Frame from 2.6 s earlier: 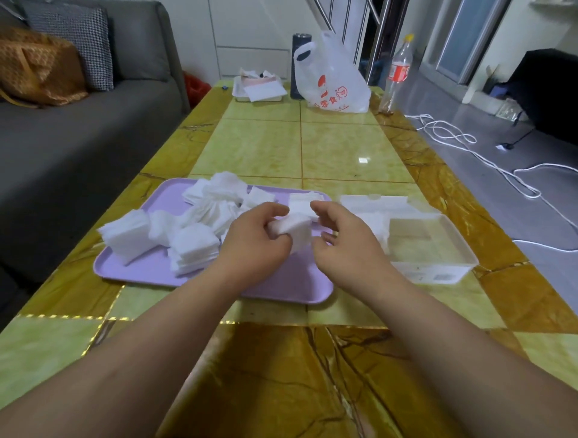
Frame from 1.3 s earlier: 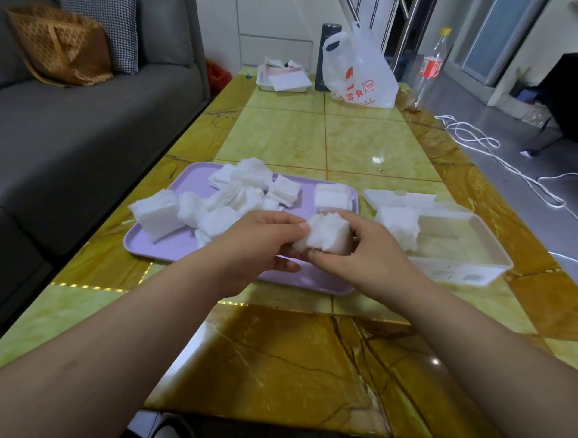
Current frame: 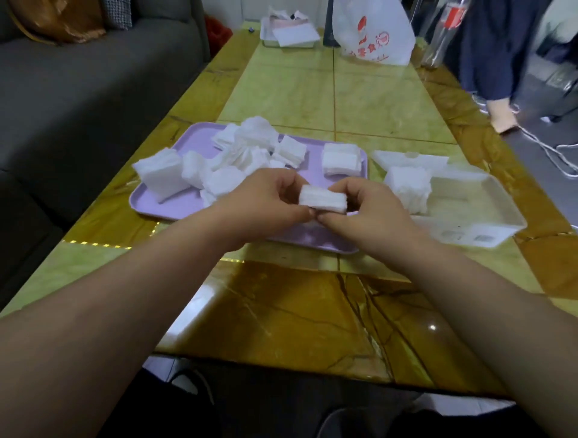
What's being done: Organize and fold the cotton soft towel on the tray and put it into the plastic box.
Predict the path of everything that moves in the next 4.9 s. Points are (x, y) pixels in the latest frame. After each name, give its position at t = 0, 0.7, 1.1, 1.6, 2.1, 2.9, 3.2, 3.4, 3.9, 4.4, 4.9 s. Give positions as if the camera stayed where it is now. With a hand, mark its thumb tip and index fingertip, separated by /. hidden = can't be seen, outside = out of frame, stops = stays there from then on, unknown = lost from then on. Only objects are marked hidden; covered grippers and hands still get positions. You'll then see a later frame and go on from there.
white cotton towel bundle: (322, 200) (323, 197) (325, 199) (329, 194) (325, 189) (320, 206) (318, 208) (324, 199) (310, 201) (391, 166) (471, 183)
thin white cotton towel bunch: hidden (287, 196) (286, 200) (285, 195) (315, 213) hidden hidden hidden hidden hidden hidden
left hand: (311, 213)/(310, 202) (280, 189)/(280, 177) (283, 195)/(277, 173) (280, 176)/(272, 174) (307, 212)/(305, 202) (310, 219)/(301, 206) (307, 216)/(297, 204) (312, 219)/(298, 214) (316, 221)/(307, 187) (373, 178)/(367, 166) (411, 188)/(411, 166)
right hand: (319, 215)/(324, 206) (327, 201)/(322, 185) (326, 204)/(322, 187) (332, 200)/(326, 183) (325, 207)/(325, 191) (315, 217)/(315, 183) (326, 205)/(317, 191) (332, 198)/(319, 176) (325, 214)/(308, 182) (390, 176)/(389, 160) (469, 187)/(474, 185)

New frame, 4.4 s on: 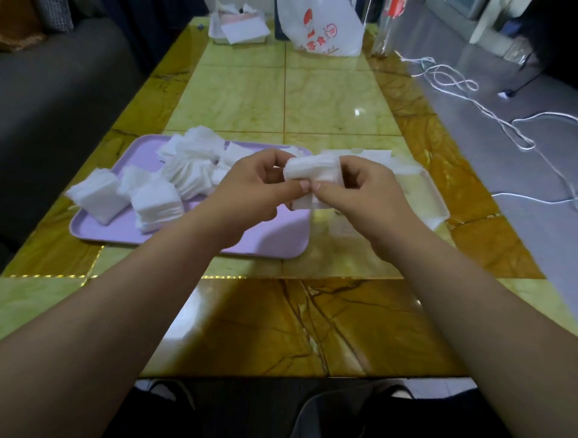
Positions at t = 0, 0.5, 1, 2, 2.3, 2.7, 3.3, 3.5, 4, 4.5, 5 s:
white cotton towel bundle: (313, 176) (397, 181) (370, 185) (374, 189) (374, 189) (374, 189) (374, 189) (374, 189) (374, 189) hidden hidden
small white cotton towel stack: hidden (230, 209) (230, 209) (233, 212) (234, 222) (239, 200) (248, 190) (251, 203) (249, 207) (292, 176) (291, 186)
square white cotton towel stack: (292, 152) (292, 152) (292, 152) (292, 152) (292, 152) (292, 152) (292, 152) (292, 152) (292, 152) (291, 156) (273, 177)
left hand: (303, 186)/(298, 174) (347, 189)/(347, 167) (347, 191)/(348, 171) (216, 212)/(228, 204) (236, 217)/(236, 196) (237, 195)/(235, 197) (227, 181)/(228, 185) (241, 193)/(240, 195) (243, 197)/(238, 200) (272, 181)/(283, 162) (274, 212)/(276, 206)
right hand: (316, 184)/(315, 168) (397, 184)/(404, 181) (379, 180)/(387, 177) (258, 221)/(255, 210) (265, 219)/(261, 212) (255, 209)/(266, 191) (281, 195)/(275, 197) (268, 203)/(263, 201) (251, 206)/(260, 211) (297, 182)/(303, 160) (303, 186)/(300, 172)

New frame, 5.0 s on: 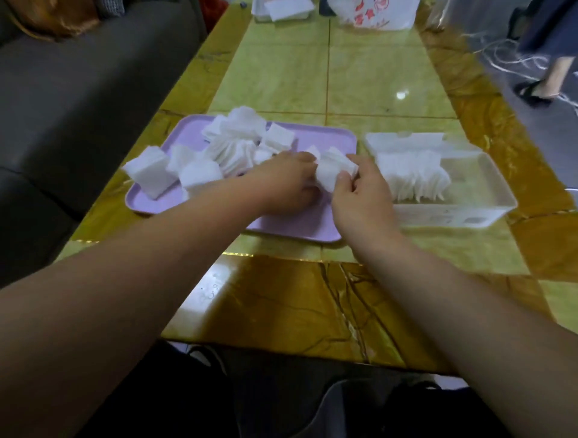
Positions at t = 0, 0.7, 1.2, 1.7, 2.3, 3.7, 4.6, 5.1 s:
small white cotton towel stack: (335, 169) (314, 188) (317, 181) (304, 178) (290, 188) (317, 185) (315, 189) (319, 182)
square white cotton towel stack: (312, 161) (282, 187) (283, 186) (283, 177) (283, 166) (286, 184) (284, 189) (283, 184)
left hand: (313, 197)/(314, 190) (278, 197)/(277, 169) (269, 190)/(272, 177) (285, 203)/(290, 190) (288, 195)/(279, 186) (285, 189)/(276, 190) (283, 193)/(277, 183) (275, 191)/(287, 158)
right hand: (347, 170)/(344, 155) (321, 186)/(315, 173) (326, 177)/(325, 171) (315, 191)/(310, 178) (298, 200)/(300, 178) (329, 188)/(319, 164) (325, 190)/(317, 168) (328, 185)/(329, 161)

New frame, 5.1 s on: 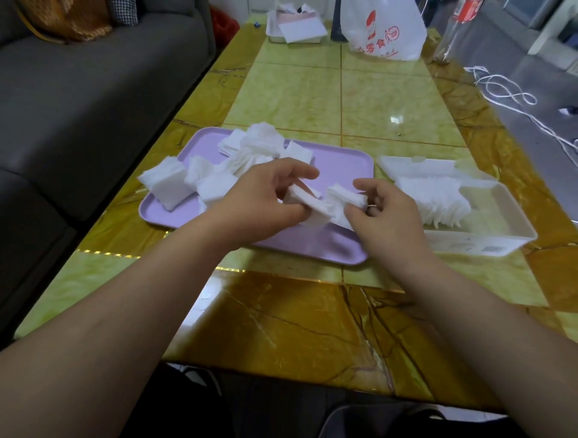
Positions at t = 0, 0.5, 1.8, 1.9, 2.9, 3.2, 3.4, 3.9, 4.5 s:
small white cotton towel stack: (345, 203) (324, 215) (343, 203) (346, 200) (328, 205) (325, 205) (319, 217) (324, 218) (345, 193)
square white cotton towel stack: (311, 204) hidden (303, 202) (304, 203) (317, 236) (317, 228) hidden hidden hidden
left hand: (300, 209)/(314, 177) (316, 224)/(317, 197) (293, 199)/(290, 187) (302, 206)/(292, 201) (308, 236)/(314, 225) (307, 228)/(308, 218) (306, 223)/(303, 215) (319, 235)/(321, 216) (339, 213)/(337, 202)
right hand: (351, 207)/(353, 182) (347, 220)/(334, 193) (348, 211)/(349, 179) (349, 208)/(353, 175) (329, 221)/(334, 198) (339, 220)/(327, 200) (328, 240)/(325, 200) (341, 235)/(320, 207) (356, 212)/(357, 168)

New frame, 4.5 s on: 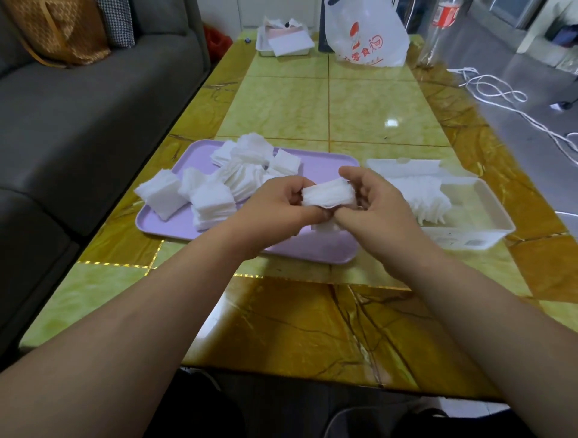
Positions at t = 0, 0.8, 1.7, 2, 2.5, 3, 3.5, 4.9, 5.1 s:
small white cotton towel stack: (329, 195) (490, 181) (440, 193) (458, 199) (458, 199) (458, 199) (458, 199) hidden hidden
thick white cotton towel stack: (213, 204) (213, 204) (213, 204) (213, 204) (249, 206) (288, 208) (273, 200) (269, 221) (269, 221)
flat white cotton towel bunch: hidden (291, 206) (291, 206) (288, 207) (284, 209) (300, 218) (300, 223) (288, 204) (286, 195)
left hand: (323, 214)/(321, 204) (418, 213)/(424, 205) (416, 210)/(416, 201) (321, 224)/(312, 219) (239, 209)/(240, 193) (281, 199)/(293, 189) (267, 205)/(264, 180) (281, 204)/(277, 198) (282, 201)/(272, 186)
right hand: (339, 213)/(339, 172) (481, 188)/(492, 181) (454, 183)/(449, 167) (335, 206)/(326, 194) (290, 219)/(293, 229) (303, 216)/(311, 214) (297, 226)/(312, 208) (303, 213)/(283, 197) (293, 212)/(284, 197)

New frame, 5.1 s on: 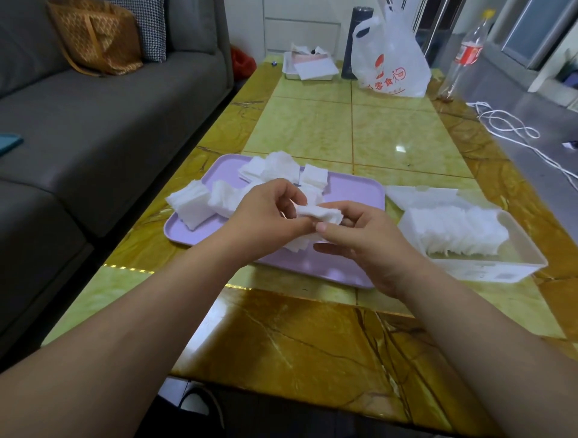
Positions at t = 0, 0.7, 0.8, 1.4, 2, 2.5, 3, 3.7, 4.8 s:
flat white cotton towel bunch: (319, 215) (328, 215) (337, 217) (337, 223) (338, 222) (322, 227) (314, 227) (325, 219) (335, 221)
white cotton towel sheet: hidden hidden hidden (295, 210) (304, 206) (314, 230) hidden hidden hidden
left hand: (314, 221)/(304, 205) (307, 220)/(312, 212) (296, 214)/(294, 205) (297, 225)/(285, 202) (296, 211)/(298, 213) (312, 230)/(311, 226) (312, 228)/(303, 220) (320, 228)/(314, 224) (288, 211)/(288, 204)
right hand: (324, 233)/(315, 217) (336, 223)/(325, 206) (345, 216)/(336, 206) (344, 225)/(337, 217) (342, 224)/(336, 216) (330, 225)/(318, 215) (329, 233)/(310, 218) (329, 236)/(318, 211) (343, 222)/(338, 212)

